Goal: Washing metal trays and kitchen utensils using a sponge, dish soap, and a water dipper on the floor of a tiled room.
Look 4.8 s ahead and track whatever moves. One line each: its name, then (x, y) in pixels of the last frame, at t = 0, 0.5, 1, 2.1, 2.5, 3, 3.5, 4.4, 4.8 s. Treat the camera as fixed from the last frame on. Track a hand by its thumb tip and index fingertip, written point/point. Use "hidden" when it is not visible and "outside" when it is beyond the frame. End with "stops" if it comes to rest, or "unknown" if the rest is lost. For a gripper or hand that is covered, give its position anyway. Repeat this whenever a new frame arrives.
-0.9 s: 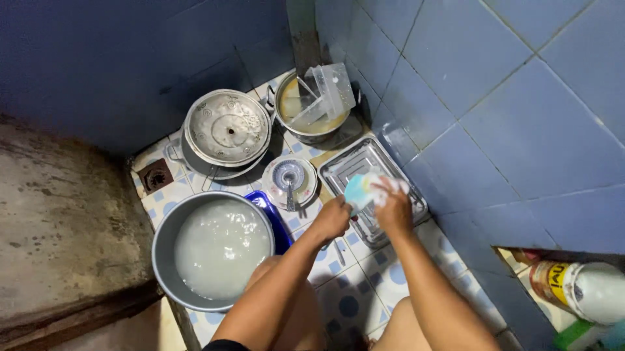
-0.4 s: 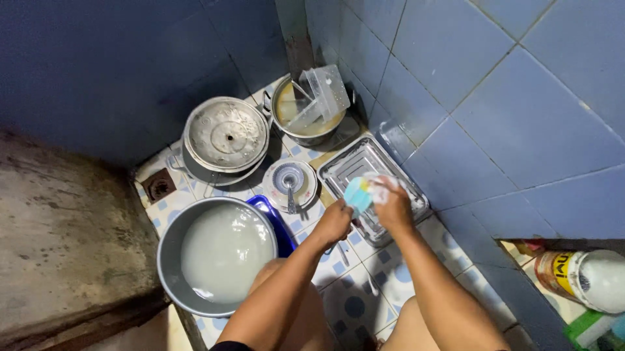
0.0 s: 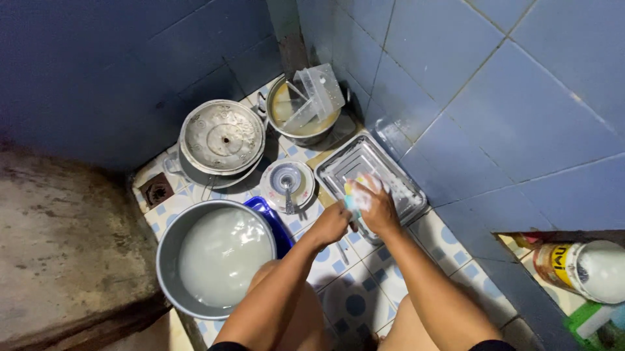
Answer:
turquoise plastic rice paddle: (350, 204) (348, 196) (361, 203) (374, 211) (368, 194) (367, 212) (382, 208) (371, 196) (370, 191)
soapy yellow sponge: (359, 189) (370, 187) (385, 188) (400, 178) (381, 189) (370, 191) (414, 181) (390, 182) (389, 189)
left hand: (349, 214)/(354, 218) (346, 206)/(349, 210) (356, 210)/(360, 213) (367, 216)/(365, 223) (366, 208)/(360, 190) (365, 216)/(363, 218) (366, 222)/(367, 223) (362, 207)/(362, 217) (359, 205)/(354, 188)
right hand: (359, 199)/(350, 182) (372, 187)/(374, 181) (385, 196)/(385, 184) (391, 185)/(393, 179) (387, 190)/(380, 185) (377, 190)/(379, 171) (403, 178)/(398, 179) (386, 187)/(385, 171) (394, 183)/(393, 167)

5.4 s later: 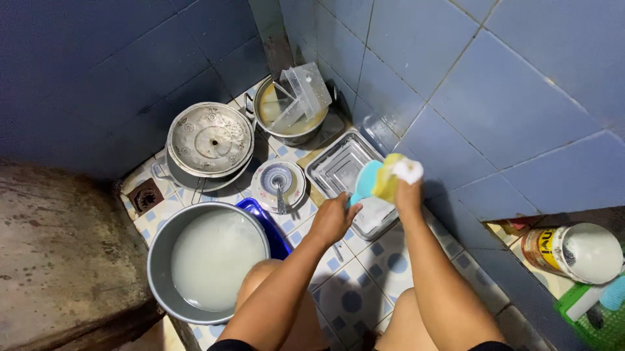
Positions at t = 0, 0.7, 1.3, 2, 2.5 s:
turquoise plastic rice paddle: (363, 186) (363, 167) (318, 175) (335, 234) (335, 246)
soapy yellow sponge: (393, 175) (368, 193) (353, 213) (377, 189) (381, 185)
left hand: (362, 206)/(350, 203) (361, 202)/(357, 196) (315, 176)/(316, 181) (333, 230)/(328, 230) (260, 182)/(257, 182)
right hand: (396, 171)/(401, 162) (375, 182)/(362, 182) (347, 213)/(346, 204) (366, 188)/(367, 179) (372, 180)/(373, 174)

